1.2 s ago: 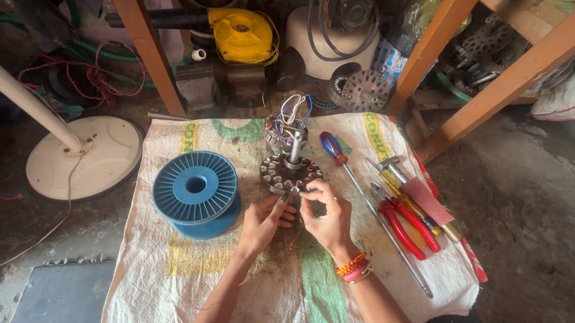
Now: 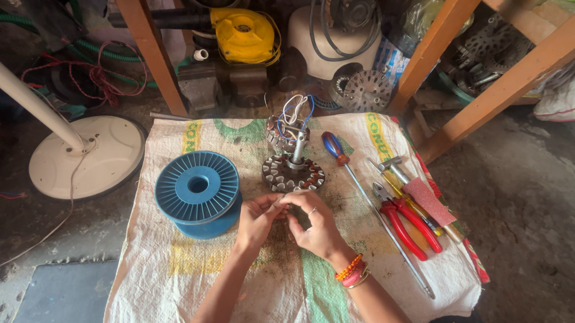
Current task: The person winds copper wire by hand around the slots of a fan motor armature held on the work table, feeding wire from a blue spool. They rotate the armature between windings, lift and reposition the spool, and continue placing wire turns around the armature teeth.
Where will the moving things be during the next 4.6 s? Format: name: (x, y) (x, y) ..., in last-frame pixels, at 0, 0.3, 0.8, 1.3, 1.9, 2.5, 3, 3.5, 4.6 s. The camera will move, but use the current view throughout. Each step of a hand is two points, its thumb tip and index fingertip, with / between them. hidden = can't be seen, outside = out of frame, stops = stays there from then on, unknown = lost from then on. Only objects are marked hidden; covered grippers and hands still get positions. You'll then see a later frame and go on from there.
thin copper wire strand: (282, 204) (292, 216) (297, 208) (287, 207) (281, 216) (285, 207) (287, 209) (301, 203) (296, 211)
left hand: (283, 204)/(286, 197) (293, 212)/(298, 207) (286, 203)/(293, 204) (289, 208)/(296, 206) (283, 205)/(289, 204) (280, 208)/(281, 199) (281, 204)/(284, 198) (293, 209)/(296, 203) (271, 188)/(279, 196)
right hand: (292, 215)/(285, 199) (302, 205)/(299, 179) (309, 200)/(314, 183) (296, 209)/(292, 200) (289, 218)/(286, 213) (301, 209)/(295, 184) (293, 218)/(293, 180) (312, 194)/(315, 181) (300, 212)/(306, 192)

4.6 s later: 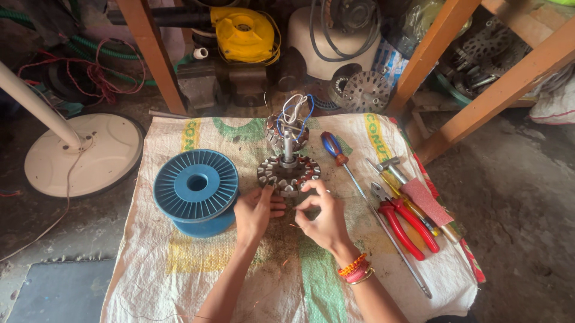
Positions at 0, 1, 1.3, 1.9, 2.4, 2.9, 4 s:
thin copper wire strand: (295, 208) (315, 196) (312, 197) (306, 200) (312, 193) (302, 191) (320, 192)
left hand: (269, 185)/(277, 193) (266, 182)/(272, 178) (266, 183)/(265, 175) (264, 181)/(267, 178) (265, 181)/(267, 179) (266, 179)/(264, 175) (277, 186)/(258, 174)
right hand: (299, 210)/(304, 189) (317, 197)/(327, 180) (309, 199)/(320, 185) (311, 200)/(321, 185) (319, 195)/(330, 187) (309, 195)/(313, 179) (324, 196)/(332, 181)

